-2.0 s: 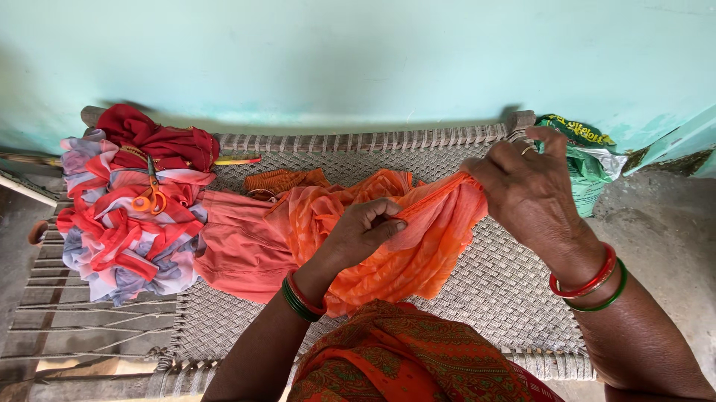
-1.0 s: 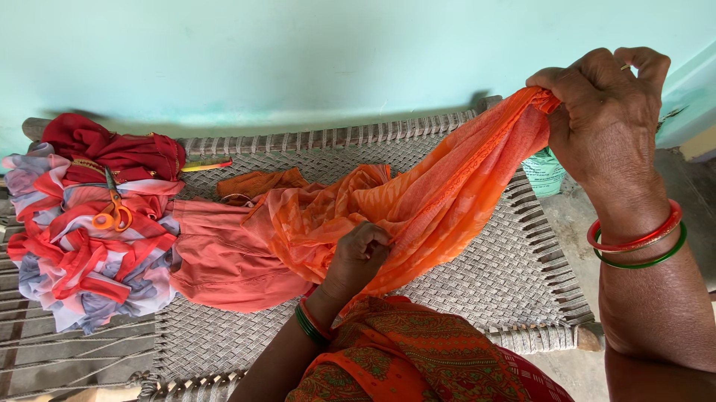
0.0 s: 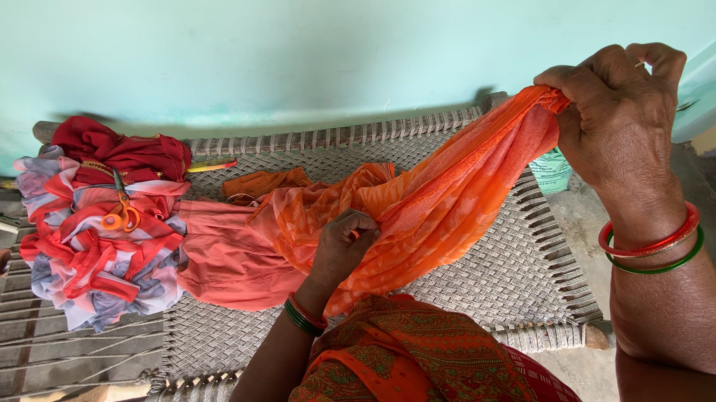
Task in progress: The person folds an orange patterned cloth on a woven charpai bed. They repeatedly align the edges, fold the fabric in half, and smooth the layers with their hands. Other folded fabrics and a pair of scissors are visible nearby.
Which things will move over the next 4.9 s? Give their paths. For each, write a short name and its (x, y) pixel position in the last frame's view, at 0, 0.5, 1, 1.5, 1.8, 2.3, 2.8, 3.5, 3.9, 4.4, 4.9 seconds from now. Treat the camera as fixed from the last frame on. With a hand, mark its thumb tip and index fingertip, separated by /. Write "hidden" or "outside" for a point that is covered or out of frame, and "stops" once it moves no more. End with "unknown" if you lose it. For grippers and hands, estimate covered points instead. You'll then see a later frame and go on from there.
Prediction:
left hand: (375, 231)/(373, 231) (358, 213)/(356, 202) (363, 211)/(370, 211) (399, 251)/(405, 225) (408, 277)/(421, 245) (405, 306)/(410, 283) (401, 302)/(390, 297) (372, 282)/(368, 274) (388, 303)/(398, 283) (402, 296)/(390, 295) (363, 274)/(352, 278)
right hand: (572, 107)/(558, 94) (566, 110)/(555, 97) (568, 107)/(552, 97) (603, 99)/(577, 92) (597, 100)/(575, 93) (591, 105)/(574, 96) (605, 116)/(586, 105) (573, 127)/(570, 121) (593, 133)/(574, 127) (599, 135)/(579, 128) (557, 142)/(555, 138)

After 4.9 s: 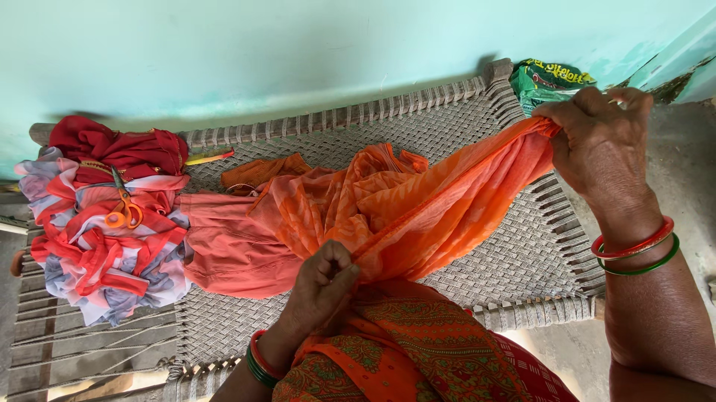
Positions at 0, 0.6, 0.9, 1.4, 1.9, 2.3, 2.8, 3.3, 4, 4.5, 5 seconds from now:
orange patterned cloth: (397, 210) (330, 232) (333, 232) (337, 241) (368, 247) (360, 234) (359, 230) (365, 220) (382, 215) (392, 205) (399, 215)
left hand: (353, 269)/(342, 273) (288, 132)/(290, 130) (297, 137)/(297, 139) (337, 187)/(335, 187) (366, 203)/(366, 200) (347, 208)/(341, 206) (321, 212)/(317, 208) (333, 215)/(331, 207) (354, 215)/(351, 212) (420, 279)/(423, 269) (345, 215)/(348, 214)
right hand: (549, 123)/(547, 119) (396, 291)/(386, 297) (406, 232)/(383, 239) (399, 257)/(390, 266) (397, 199)/(379, 190) (420, 166)/(402, 156) (446, 149)/(424, 133) (487, 123)/(468, 111) (519, 126)/(509, 116) (528, 97)/(528, 88) (536, 102)/(532, 89)

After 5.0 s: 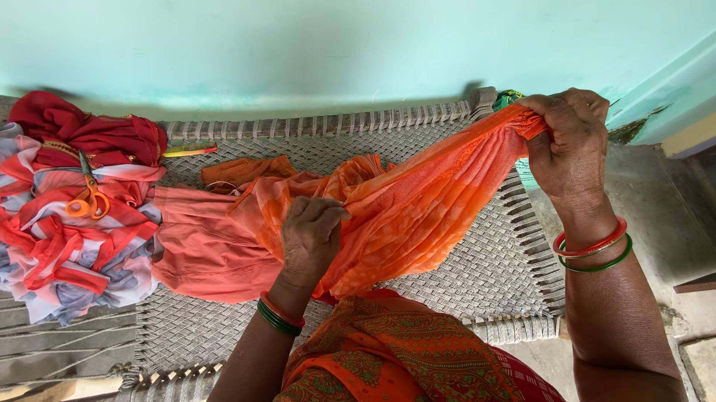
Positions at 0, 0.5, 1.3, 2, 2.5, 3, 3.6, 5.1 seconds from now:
orange patterned cloth: (392, 218) (390, 214) (385, 213) (359, 200) (382, 209) (384, 206) (395, 206) (377, 209)
left hand: (337, 215)/(341, 214) (376, 223)/(361, 201) (334, 232)/(339, 217) (238, 145)/(245, 135) (325, 249)/(340, 239) (371, 229)/(367, 198) (390, 204)/(376, 185) (349, 220)/(352, 217)
right hand: (525, 121)/(523, 109) (503, 120)/(505, 109) (508, 112)/(505, 100) (514, 120)/(499, 107) (508, 110)/(489, 100) (516, 116)/(502, 103) (511, 118)/(504, 108) (515, 136)/(501, 126)

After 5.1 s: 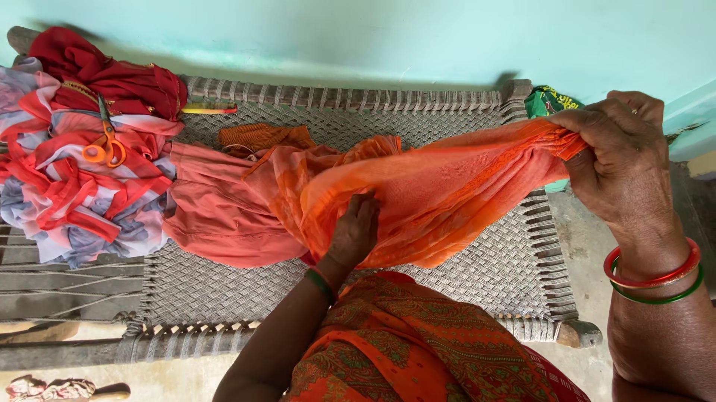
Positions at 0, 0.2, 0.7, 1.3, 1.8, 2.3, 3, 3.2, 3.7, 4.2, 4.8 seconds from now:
orange patterned cloth: (408, 199) (409, 199) (413, 208) (401, 209) (381, 215) (394, 228) (392, 217) (390, 221) (402, 217) (397, 219) (409, 218)
left hand: (375, 207)/(380, 205) (365, 190)/(368, 185) (330, 210)/(333, 210) (218, 236)/(222, 232) (262, 212)/(258, 214) (399, 195)/(397, 188) (384, 219)/(376, 190) (377, 217)/(377, 185) (402, 223)/(397, 183) (364, 199)/(359, 177) (405, 222)/(400, 180)
right hand: (571, 138)/(558, 127) (577, 146)/(560, 132) (598, 137)/(592, 130) (574, 151)/(559, 129) (519, 171)/(499, 149) (493, 188)/(473, 167) (506, 198)/(479, 179) (512, 201)/(483, 181) (514, 209)/(487, 192) (512, 207)/(486, 187) (511, 218)/(483, 203)

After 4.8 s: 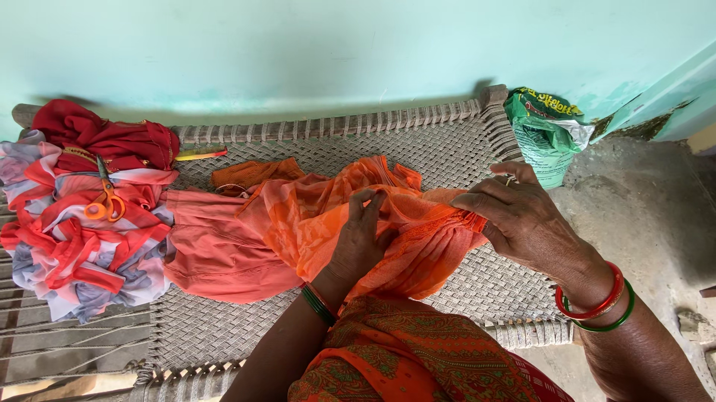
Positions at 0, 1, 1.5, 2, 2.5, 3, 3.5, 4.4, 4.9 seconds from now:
orange patterned cloth: (392, 227) (380, 228) (377, 226) (384, 219) (377, 210) (370, 212) (366, 215) (352, 240) (352, 240)
left hand: (391, 230)/(380, 191) (333, 205)/(333, 181) (298, 216)/(296, 209) (367, 238)/(374, 225) (422, 264)/(418, 253) (412, 260)/(412, 258) (392, 256)/(392, 247) (311, 252)/(300, 214) (288, 262)/(287, 250)
right hand: (487, 216)/(456, 204) (486, 223)/(461, 206) (454, 251)/(444, 240) (449, 249)/(429, 247) (442, 245)/(424, 238) (433, 255)/(425, 247) (432, 261)/(426, 258) (452, 267)/(444, 261) (453, 271)/(449, 268)

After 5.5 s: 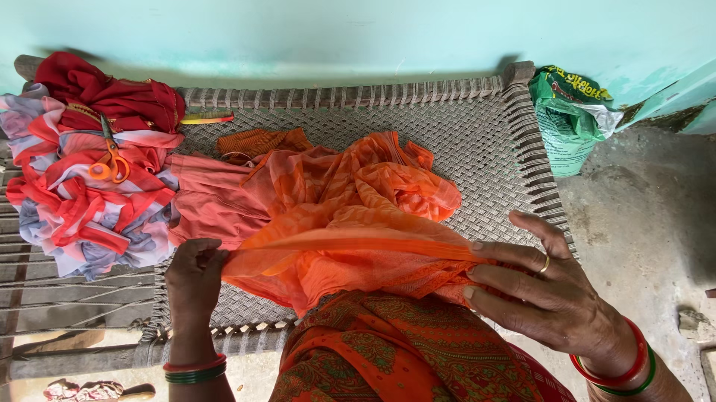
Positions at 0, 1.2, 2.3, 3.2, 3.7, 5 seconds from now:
orange patterned cloth: (352, 229) (384, 225) (403, 200) (407, 202) (404, 201) (416, 196)
left hand: (231, 252)/(222, 241) (368, 224)/(367, 223) (415, 238)/(400, 211) (388, 218)/(395, 201) (387, 221)/(387, 214) (407, 219)/(402, 212)
right hand: (475, 303)/(471, 300) (477, 246)/(460, 231) (550, 138)/(544, 129) (559, 122)/(554, 115) (565, 111)/(560, 101) (564, 97)/(552, 97)

